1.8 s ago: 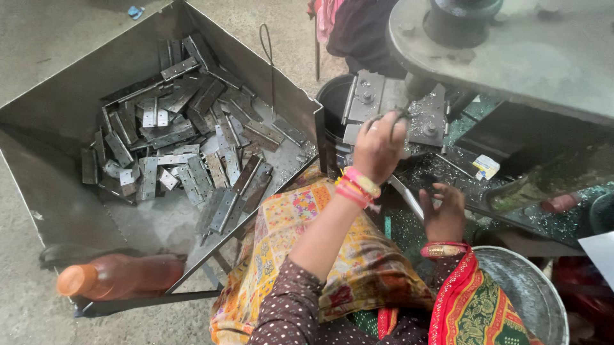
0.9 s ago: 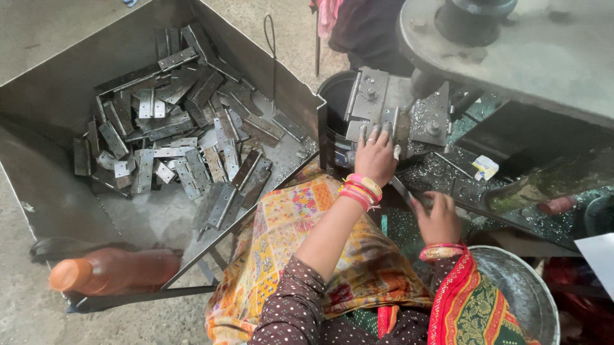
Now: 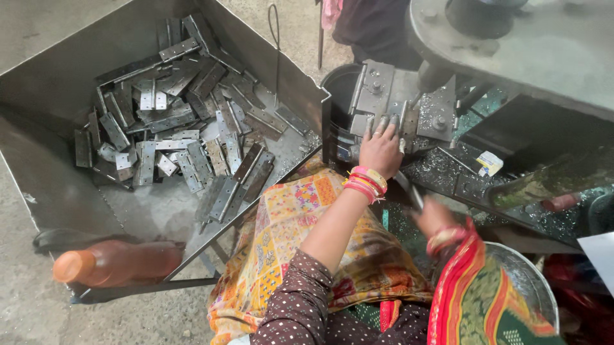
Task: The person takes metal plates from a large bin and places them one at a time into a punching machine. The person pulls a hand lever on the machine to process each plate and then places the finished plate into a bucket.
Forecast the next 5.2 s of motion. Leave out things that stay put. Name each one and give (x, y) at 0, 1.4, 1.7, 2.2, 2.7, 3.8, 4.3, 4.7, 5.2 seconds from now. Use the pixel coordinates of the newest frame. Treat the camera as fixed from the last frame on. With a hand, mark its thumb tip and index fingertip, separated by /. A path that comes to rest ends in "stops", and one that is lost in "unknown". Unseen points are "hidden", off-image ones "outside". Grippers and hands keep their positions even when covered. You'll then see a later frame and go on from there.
steel hand lever: (412, 193) (406, 208) (413, 192) (410, 196) (425, 189) (425, 186) (416, 188) stops
steel hinge plate: (404, 119) (405, 98) (405, 96) (407, 85) stops
steel hinge plate: (189, 172) (189, 172) (189, 172) (189, 172) (189, 172) (176, 166) (263, 124) (395, 134) (407, 124)
left hand: (397, 150)/(395, 134) (401, 131)/(399, 120) (396, 126)/(396, 117) (392, 120)/(391, 115) (229, 146)/(221, 135) (196, 170)/(189, 168) (261, 138)/(251, 127) (414, 170)/(400, 140) (408, 148)/(399, 131)
right hand: (405, 213)/(423, 209) (400, 222)/(417, 218) (404, 212)/(424, 210) (404, 214)/(419, 211) (439, 184)/(454, 183) (439, 184)/(452, 184) (427, 187)/(439, 182) (426, 191)/(435, 186) (426, 192)/(435, 188)

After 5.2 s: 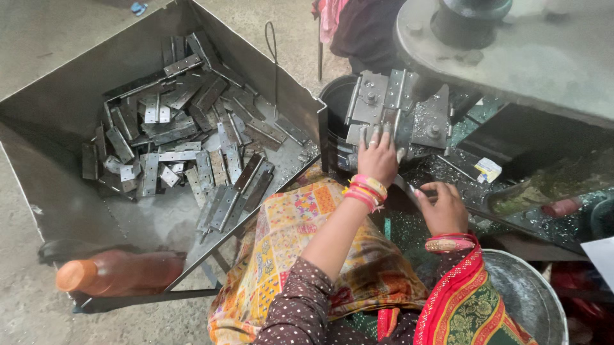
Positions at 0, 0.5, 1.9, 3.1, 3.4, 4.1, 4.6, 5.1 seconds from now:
steel hand lever: (410, 191) (402, 212) (409, 200) (405, 194) (412, 200) (412, 200) (400, 204) (410, 197)
steel hinge plate: (396, 127) (394, 124) (397, 111) (395, 107) (402, 160) (379, 124) (394, 128) (396, 120)
left hand: (398, 151)/(390, 135) (391, 148)/(386, 139) (393, 141)/(389, 131) (391, 141)/(393, 132) (387, 178)/(389, 163) (391, 144)/(375, 129) (394, 151)/(388, 135) (397, 142)/(388, 127)
right hand: (416, 192)/(425, 189) (396, 230)/(412, 225) (403, 224)/(424, 220) (415, 198)/(432, 194) (426, 189)/(441, 184) (423, 191)/(438, 185) (398, 218)/(425, 201) (406, 216)/(425, 210)

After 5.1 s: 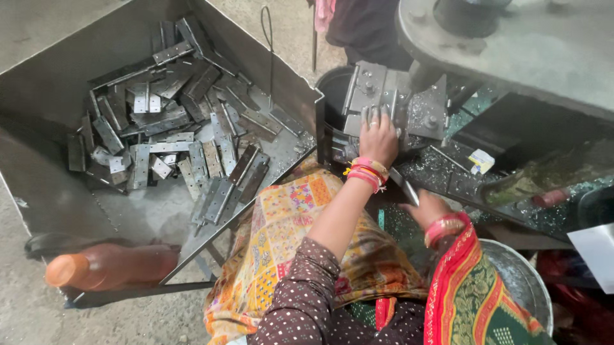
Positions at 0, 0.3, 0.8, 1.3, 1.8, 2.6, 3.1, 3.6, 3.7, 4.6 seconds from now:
steel hand lever: (407, 188) (404, 201) (401, 200) (405, 202) (415, 192) (415, 181) (406, 184) (407, 188) (407, 188) (407, 194)
steel hinge plate: (394, 110) (397, 106) (397, 94) (401, 91) (399, 83) stops
grey-green steel hinge plate: (198, 161) (198, 161) (198, 161) (198, 161) (198, 161) (195, 143) (241, 121) (388, 123) (390, 126) (400, 118)
left hand: (396, 133)/(386, 117) (391, 133)/(388, 121) (394, 124)/(392, 114) (393, 119)/(393, 110) (350, 121)/(351, 105) (211, 152)/(208, 149) (246, 137)/(237, 131) (385, 151)/(380, 130) (399, 158)/(380, 138) (390, 152)/(388, 136)
right hand: (402, 207)/(421, 201) (401, 220)/(416, 216) (398, 219)/(413, 218) (399, 221)/(411, 215) (409, 204)/(425, 202) (417, 196)/(433, 198) (404, 200)/(419, 203) (404, 203)/(419, 204) (401, 202)/(418, 204) (399, 216)/(419, 212)

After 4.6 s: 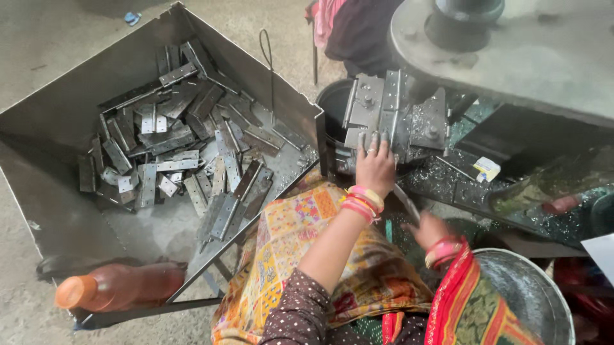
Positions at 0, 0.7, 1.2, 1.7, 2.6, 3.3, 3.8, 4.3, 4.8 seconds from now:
steel hand lever: (409, 204) (410, 199) (409, 201) (406, 204) (415, 202) (415, 202) (415, 202) (402, 212) (405, 217)
grey-green steel hinge plate: (393, 130) (393, 124) (395, 118) (394, 107) (403, 152) (363, 122) (396, 138) (393, 132) (394, 120)
left hand: (388, 163)/(385, 147) (390, 152)/(385, 139) (391, 145)/(388, 138) (388, 140)/(388, 129) (392, 180)/(391, 165) (384, 140)/(382, 125) (393, 167)/(389, 146) (387, 159)/(384, 145) (390, 143)/(385, 130)
right hand: (403, 226)/(422, 221) (405, 219)/(425, 216) (403, 223)/(424, 221) (400, 228)/(421, 222) (429, 190)/(446, 184) (428, 194)/(445, 186) (426, 195)/(441, 187) (397, 232)/(415, 222) (403, 233)/(418, 232)

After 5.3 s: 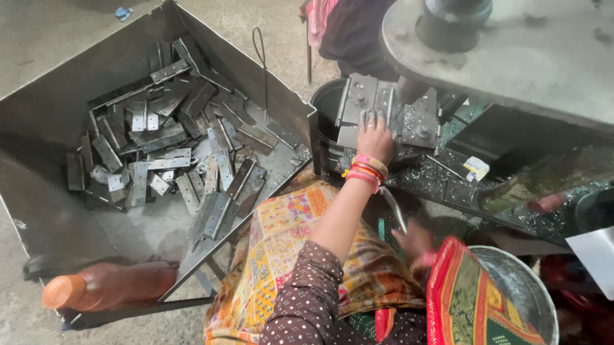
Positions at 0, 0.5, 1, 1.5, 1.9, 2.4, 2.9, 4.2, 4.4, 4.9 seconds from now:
steel hand lever: (396, 211) (404, 205) (410, 190) (417, 199) (420, 198) (410, 200) (416, 198) (411, 200) (410, 202) (408, 215)
grey-green steel hinge plate: (390, 107) (391, 98) (400, 96) stops
tarnished steel hinge plate: (224, 169) (224, 169) (224, 169) (232, 164) (238, 160) (361, 116) (403, 142) (398, 129) (399, 134) (401, 129)
left hand: (388, 135)/(384, 123) (385, 124)/(383, 114) (314, 149)/(309, 133) (238, 161)/(231, 153) (250, 167)/(246, 164) (340, 135)/(356, 115) (376, 162)/(392, 143) (393, 150)/(387, 137) (392, 161)/(387, 145) (399, 159)/(391, 147)
right hand: (392, 227)/(408, 223) (396, 223)/(415, 221) (423, 202)/(441, 198) (428, 197)/(446, 195) (431, 200)/(446, 195) (420, 206)/(434, 199) (421, 206)/(433, 198) (419, 208)/(428, 201) (418, 209)/(428, 202) (401, 233)/(416, 228)

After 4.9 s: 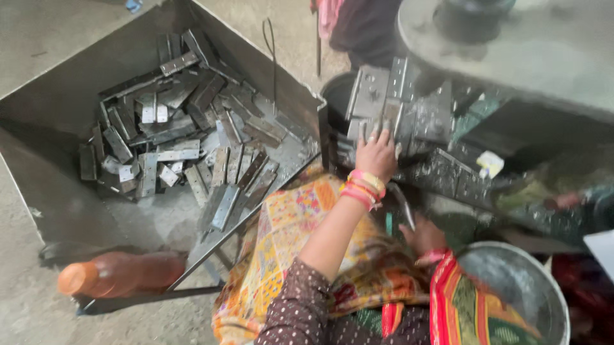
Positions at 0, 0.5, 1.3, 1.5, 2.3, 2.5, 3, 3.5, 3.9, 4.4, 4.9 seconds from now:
steel hand lever: (405, 207) (405, 211) (408, 200) (410, 198) (418, 197) (418, 197) (418, 197) (406, 208) (410, 195) (407, 202) (407, 201)
tarnished steel hinge plate: (396, 120) (394, 110) (400, 102) (401, 91) (409, 157) (415, 139) (391, 123) (399, 125) (397, 122) (399, 112) (402, 95)
left hand: (395, 150)/(388, 139) (392, 136)/(388, 124) (395, 133)/(393, 123) (393, 120)/(393, 113) (394, 175)/(395, 165) (406, 144)/(405, 140) (396, 147)/(377, 124) (392, 153)/(390, 134) (390, 146)/(387, 132) (392, 142)/(390, 127) (397, 135)/(394, 123)
right hand: (398, 225)/(414, 220) (400, 228)/(416, 223) (402, 220)/(421, 217) (401, 219)/(419, 217) (432, 184)/(453, 177) (431, 185)/(453, 179) (430, 188)/(448, 181) (401, 218)/(422, 208) (405, 216)/(425, 208) (401, 223)/(420, 215) (402, 227)/(420, 223)

